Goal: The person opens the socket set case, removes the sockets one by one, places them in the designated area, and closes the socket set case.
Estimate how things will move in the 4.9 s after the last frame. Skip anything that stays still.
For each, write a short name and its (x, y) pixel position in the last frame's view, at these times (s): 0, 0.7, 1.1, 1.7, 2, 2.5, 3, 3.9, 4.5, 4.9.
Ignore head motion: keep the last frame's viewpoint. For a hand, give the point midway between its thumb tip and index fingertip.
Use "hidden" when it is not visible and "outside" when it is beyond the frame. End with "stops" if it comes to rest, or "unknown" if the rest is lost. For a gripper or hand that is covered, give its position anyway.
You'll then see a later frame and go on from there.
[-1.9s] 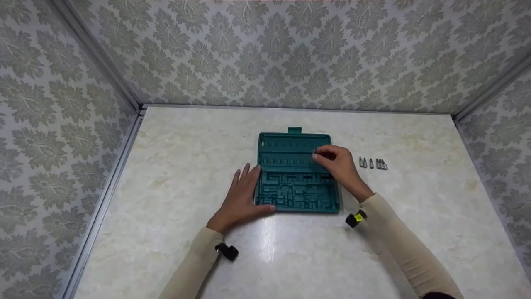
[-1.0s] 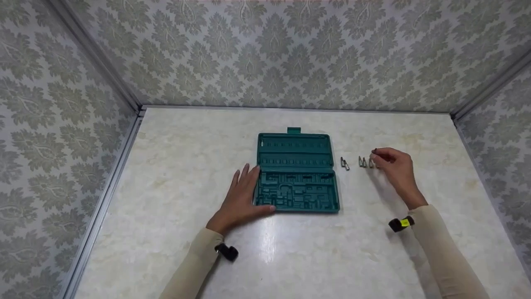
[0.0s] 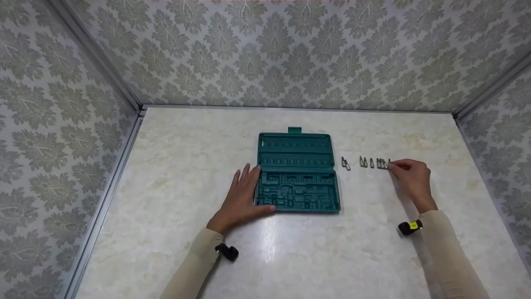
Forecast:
right hand: (384, 162) (381, 159) (356, 159) (319, 153) (303, 148) (281, 145) (268, 142) (258, 141) (258, 140) (259, 137)

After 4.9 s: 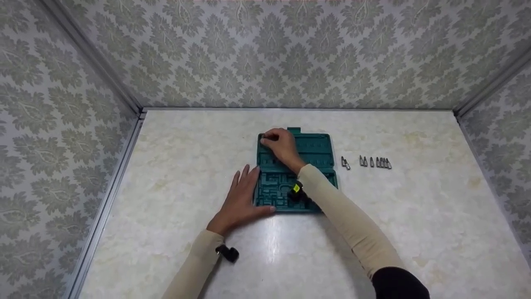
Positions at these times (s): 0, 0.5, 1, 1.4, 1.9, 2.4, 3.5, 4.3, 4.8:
small metal bit socket: (262, 138) (279, 144) (298, 148) (315, 154) (338, 157) (364, 158) (395, 162) stops
right hand: (258, 138) (273, 143) (293, 148) (310, 154) (333, 156) (358, 157) (387, 161) (386, 161) (375, 154)

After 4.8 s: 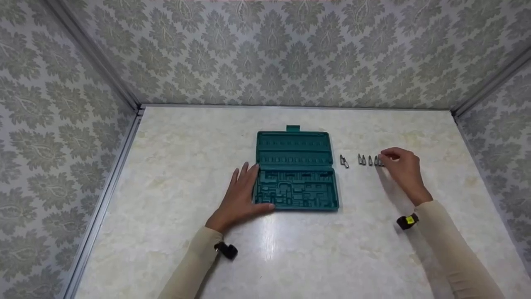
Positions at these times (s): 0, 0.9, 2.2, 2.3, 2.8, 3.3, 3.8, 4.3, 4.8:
green plastic socket set case: (295, 170) (295, 170) (296, 168) (296, 168) (296, 168) (296, 174) (297, 181) stops
right hand: (374, 153) (333, 146) (326, 126) (327, 125) (330, 127) (334, 139) (336, 159) (333, 175) (332, 184)

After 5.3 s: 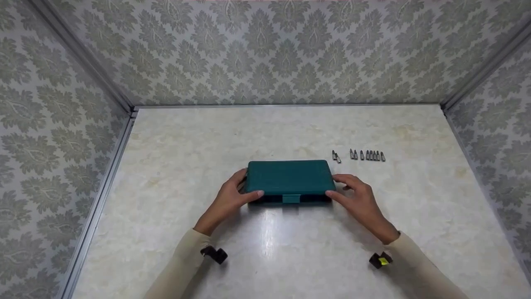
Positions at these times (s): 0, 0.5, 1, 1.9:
green plastic socket set case: (290, 181) (289, 178) (288, 173) (287, 171)
right hand: (323, 183) (321, 185) (318, 177) (287, 178)

